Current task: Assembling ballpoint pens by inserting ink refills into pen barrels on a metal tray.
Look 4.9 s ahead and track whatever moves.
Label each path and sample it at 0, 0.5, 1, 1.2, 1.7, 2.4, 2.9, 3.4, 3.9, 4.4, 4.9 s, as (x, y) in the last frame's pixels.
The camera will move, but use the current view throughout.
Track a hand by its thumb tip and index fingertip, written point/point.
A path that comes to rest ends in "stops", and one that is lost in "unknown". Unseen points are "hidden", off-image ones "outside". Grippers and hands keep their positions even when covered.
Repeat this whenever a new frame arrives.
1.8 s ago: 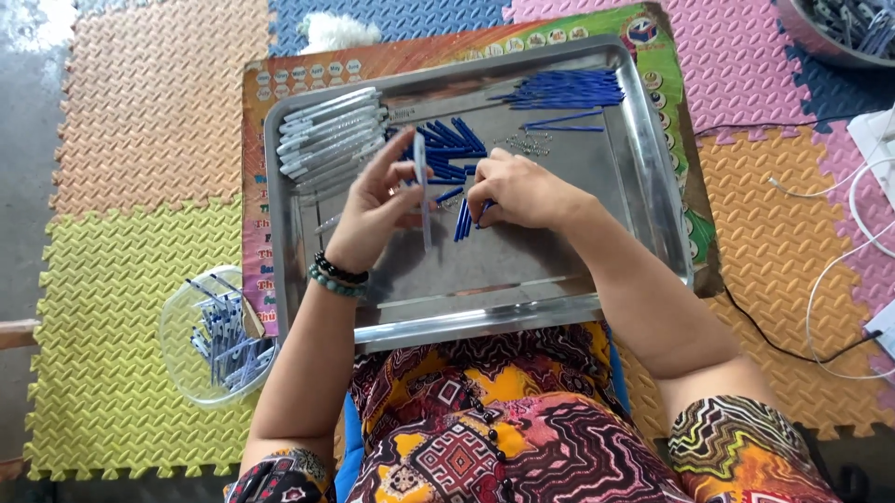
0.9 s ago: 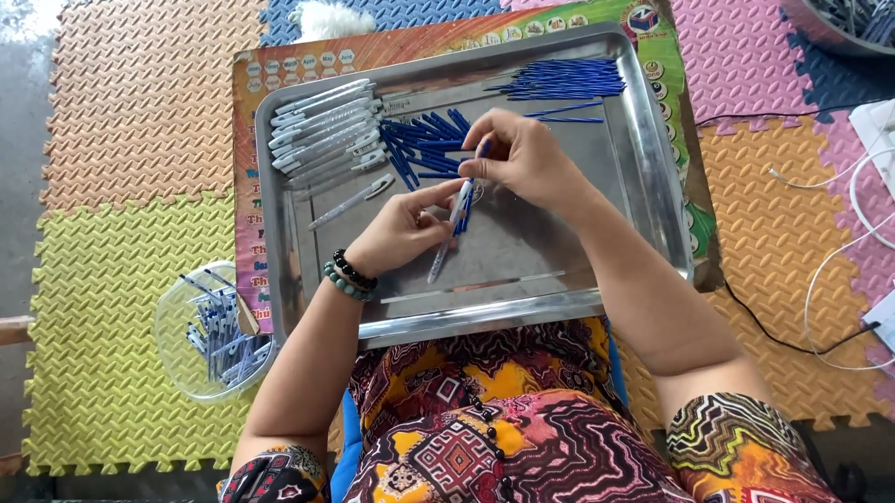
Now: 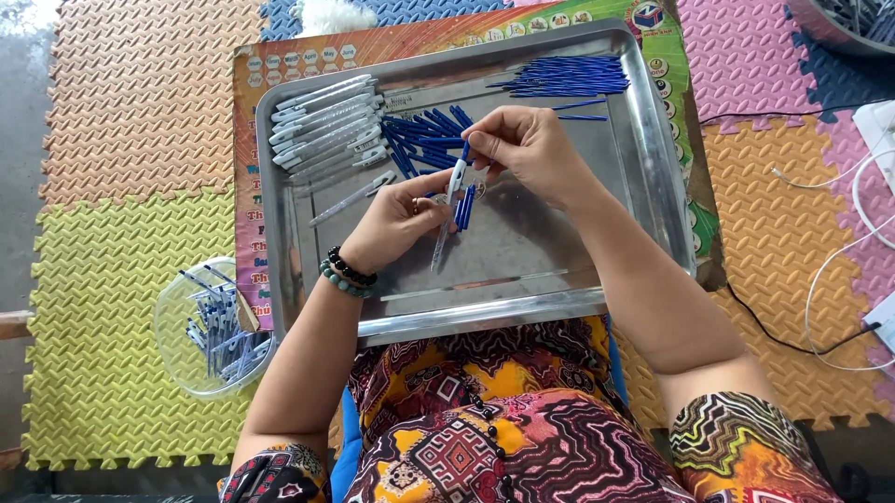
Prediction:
white and clear pen barrel: (449, 214) (446, 213) (290, 181) (157, 248) hidden hidden hidden hidden hidden hidden hidden
white and clear pen barrel: (352, 198) (352, 198) (352, 198) (352, 198) (352, 198) (486, 195) (471, 205) (467, 204) (465, 205) (461, 203) (463, 213)
thin blue ink refill: (579, 117) (579, 117) (579, 117) (579, 117) (579, 117) (579, 117) (579, 117) (579, 117) (553, 123) (500, 134) (500, 143)
small metal spring: hidden hidden hidden hidden (511, 170) (475, 138) (468, 148) hidden hidden hidden hidden
left hand: (443, 212)/(450, 169) (440, 210)/(447, 169) (297, 192)/(282, 144) (163, 273)/(152, 241) (218, 219)/(205, 187) (460, 196)/(464, 171) (460, 204)/(464, 180) (455, 205)/(460, 182) (451, 204)/(456, 174) (447, 202)/(453, 174) (455, 212)/(464, 182)
right hand: (470, 134)/(469, 140) (467, 154)/(470, 159) (502, 136)/(498, 135) (513, 160)/(534, 155) (522, 171)/(521, 168) (482, 119)/(485, 118) (473, 133)/(478, 132) (468, 153)/(470, 155) (567, 122)/(575, 121) (513, 123)/(507, 121) (502, 125)/(495, 133)

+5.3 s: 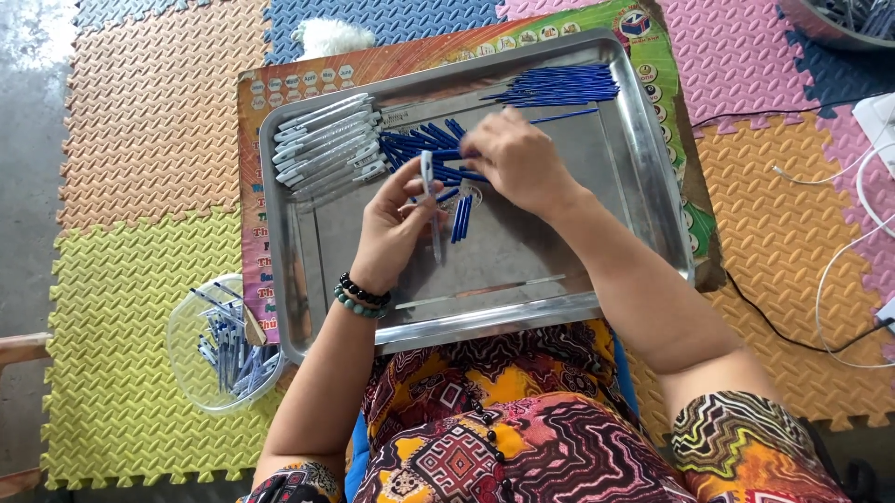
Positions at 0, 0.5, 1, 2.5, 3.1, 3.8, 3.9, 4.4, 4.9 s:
white and clear pen barrel: (431, 205) (455, 224) (459, 224) (451, 223) (151, 277) (220, 325) hidden hidden hidden
blue pen plunger tube: (467, 168) (480, 137) (464, 146) (459, 166) hidden hidden hidden hidden hidden
left hand: (431, 198)/(421, 157) (454, 224)/(448, 172) (457, 225)/(455, 176) (450, 219)/(450, 186) (156, 278)/(139, 258) (233, 325)/(215, 322) (192, 311)/(194, 315) (397, 186)/(406, 174) (356, 201)/(347, 194)
right hand: (465, 163)/(468, 153) (477, 132)/(477, 103) (464, 148)/(462, 119) (460, 158)/(465, 166) (454, 338)/(427, 327) (457, 361)/(440, 322) (459, 359)/(452, 331) (491, 141)/(497, 133) (497, 160)/(505, 151)

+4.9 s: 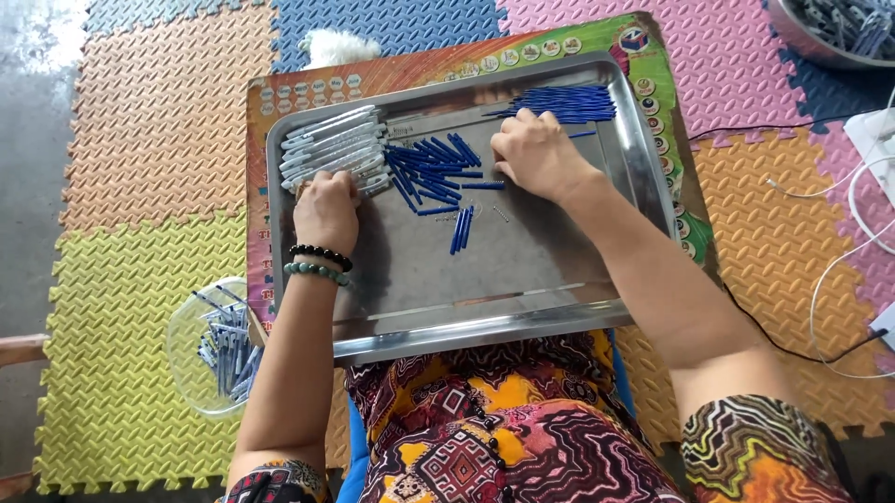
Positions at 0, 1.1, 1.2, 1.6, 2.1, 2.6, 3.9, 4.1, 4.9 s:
white and clear pen barrel: (352, 186) (457, 208) (454, 206) (448, 211) (452, 217) (452, 226) (448, 217) (455, 220) (462, 222)
thin blue ink refill: (582, 134) (582, 134) (582, 134) (539, 137) (490, 149) (491, 156) hidden hidden hidden
blue pen plunger tube: (482, 186) (482, 186) (482, 186) (482, 186) (482, 186) (482, 186) (475, 160) (478, 152) (470, 162)
small metal spring: (498, 165) (462, 157) hidden hidden hidden hidden hidden hidden hidden
left hand: (357, 204)/(348, 197) (461, 207)/(456, 177) (460, 206)/(454, 177) (455, 204)/(456, 177) (458, 213)/(463, 186) (463, 222)/(470, 199) (453, 220)/(453, 180) (460, 230)/(465, 190) (465, 223)/(462, 184)
right hand: (497, 166)/(505, 157) (463, 157)/(470, 148) (473, 150)/(472, 146) (565, 126)/(569, 125) (513, 123)/(513, 122) (509, 130)/(501, 132) (480, 151)/(480, 153) (473, 156)/(485, 126) (468, 153)/(472, 149)

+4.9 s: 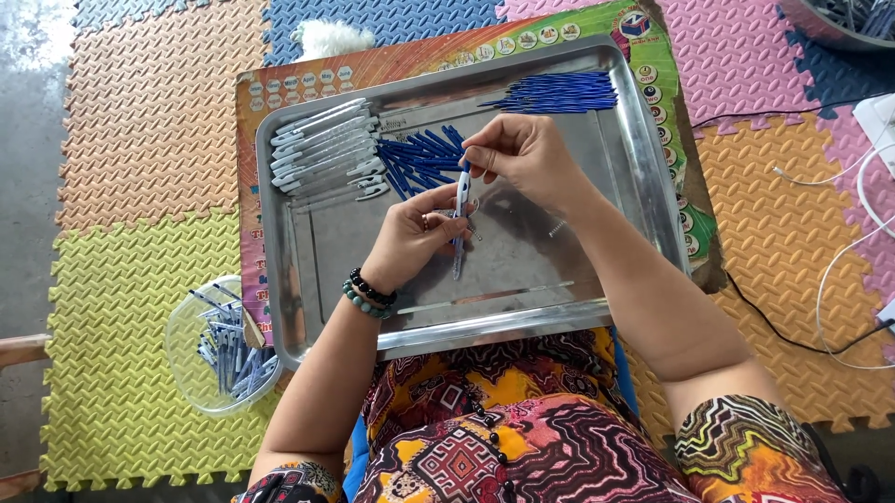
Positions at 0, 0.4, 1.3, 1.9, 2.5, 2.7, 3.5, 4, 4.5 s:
white and clear pen barrel: (460, 222) (459, 222) (247, 201) hidden hidden hidden hidden hidden hidden
white and clear pen barrel: hidden hidden hidden (352, 199) (359, 199) (359, 201) (449, 203) stops
small metal spring: (557, 228) (557, 228) (557, 228) (557, 228) (551, 264) (522, 232) (443, 144) hidden hidden
left hand: (462, 223)/(460, 184) (460, 221)/(458, 183) (255, 224)/(239, 181) (207, 246)/(184, 222) (351, 210)/(344, 194) (355, 209)/(349, 200) (451, 214)/(450, 175) (449, 215)/(448, 176) (446, 213)/(443, 175)
right hand: (464, 153)/(469, 148) (463, 162)/(469, 163) (521, 126)/(522, 125) (602, 279)/(595, 262) (570, 261)/(578, 257) (490, 237)/(497, 230) (449, 136)/(453, 125) (448, 151)/(447, 148) (557, 107)/(559, 102)

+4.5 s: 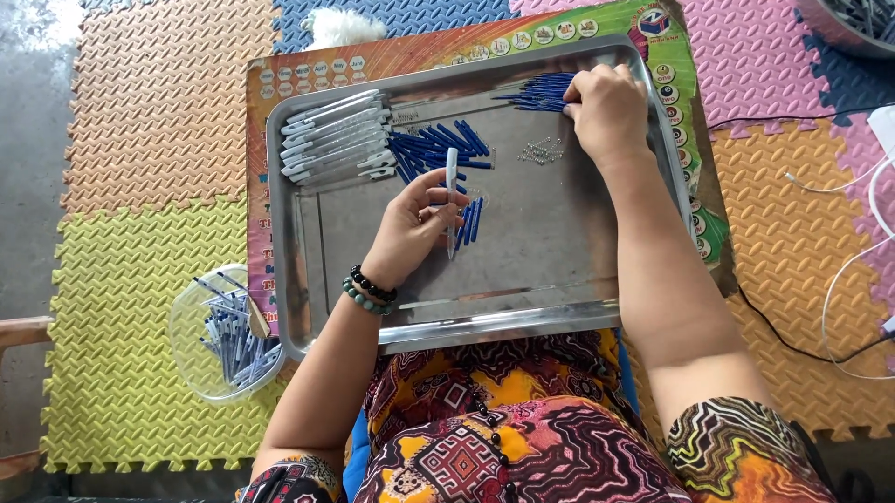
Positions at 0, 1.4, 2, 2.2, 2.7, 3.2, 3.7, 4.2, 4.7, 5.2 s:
white and clear pen barrel: (452, 203) (447, 199) (448, 204) (456, 210) (465, 214) stops
blue pen plunger tube: hidden (475, 165) (469, 145) (476, 142) (481, 148) (478, 148) stops
left hand: (455, 210)/(452, 171) (447, 206)/(446, 166) (448, 212)/(434, 151) (458, 222)/(452, 163) (462, 227)/(468, 175) stops
right hand: (569, 106)/(572, 100) (477, 149)/(473, 143) (480, 127)/(485, 128) (489, 117)/(492, 119) (484, 128)/(473, 117) (478, 135)/(484, 128) (482, 127)/(471, 119) stops

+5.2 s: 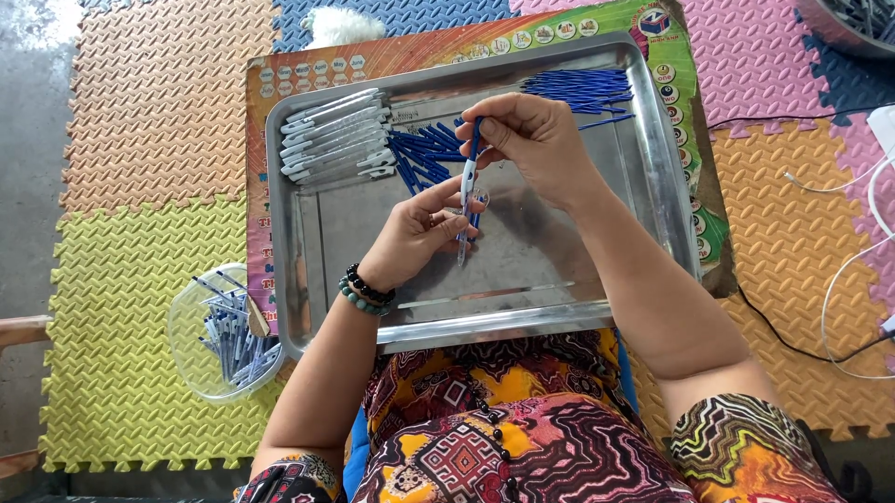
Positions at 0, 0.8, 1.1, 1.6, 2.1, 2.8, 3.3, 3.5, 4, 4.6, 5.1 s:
white and clear pen barrel: (466, 212) (460, 204) (460, 203) (464, 203) (463, 213) (464, 211) (461, 206) (368, 207) (190, 309) hidden hidden
white and clear pen barrel: hidden hidden hidden hidden hidden hidden hidden hidden (352, 178) (358, 180) (459, 187)
blue pen plunger tube: (475, 138) (450, 183) (449, 187) (465, 141) (473, 148) (474, 155) (468, 149) hidden hidden hidden hidden
small metal spring: hidden hidden hidden hidden hidden hidden hidden hidden hidden (492, 150) (479, 115)
left hand: (462, 220)/(464, 171) (464, 219)/(471, 196) (463, 218)/(469, 195) (462, 215)/(467, 173) (464, 215)/(467, 179) (463, 218)/(468, 183) (461, 212)/(465, 177) (381, 215)/(381, 176) (197, 320)/(181, 302) (352, 196)/(352, 174) (461, 195)/(452, 164)
right hand: (483, 122)/(468, 114) (455, 175)/(440, 173) (452, 181)/(437, 177) (469, 137)/(464, 123) (475, 136)/(474, 142) (473, 149)/(484, 155) (467, 142)/(476, 151) (493, 115)/(494, 113) (501, 163)/(501, 160) (498, 143)/(490, 139) (478, 118)/(484, 109)

